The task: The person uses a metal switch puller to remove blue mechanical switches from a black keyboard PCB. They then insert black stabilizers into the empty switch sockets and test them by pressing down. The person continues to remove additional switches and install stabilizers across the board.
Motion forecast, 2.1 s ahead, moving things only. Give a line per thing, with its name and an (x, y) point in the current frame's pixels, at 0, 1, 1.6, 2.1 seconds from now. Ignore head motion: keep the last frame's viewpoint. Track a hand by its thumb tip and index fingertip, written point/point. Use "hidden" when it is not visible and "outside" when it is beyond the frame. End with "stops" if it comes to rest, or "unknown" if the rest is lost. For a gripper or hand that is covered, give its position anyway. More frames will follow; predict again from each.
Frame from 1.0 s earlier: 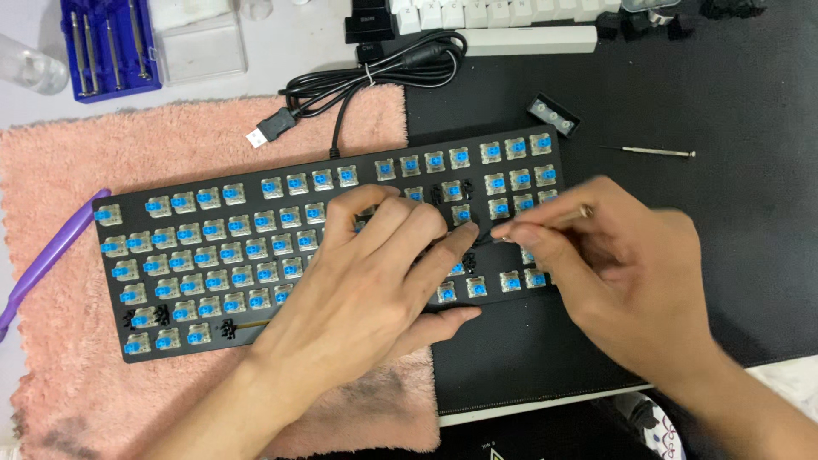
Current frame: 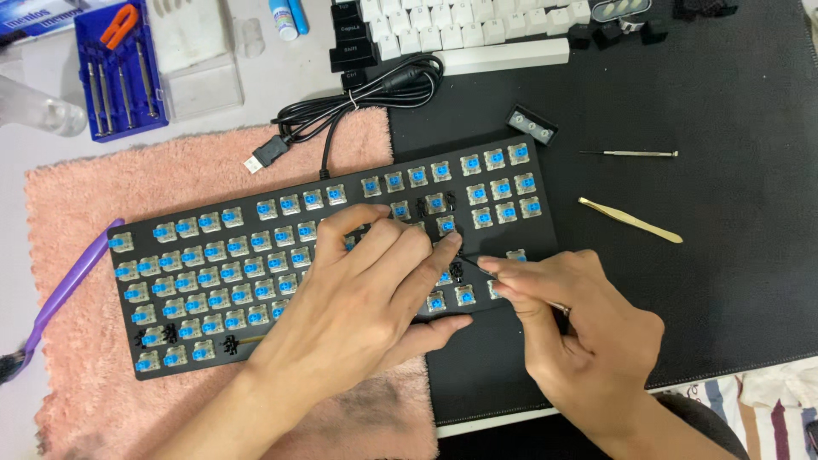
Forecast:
small metal precision screwdriver: (516, 284) (534, 273) (524, 253) (496, 206)
right hand: (512, 277)/(502, 282) (524, 259)/(515, 267) (508, 243)/(498, 247) (481, 215)/(491, 225)

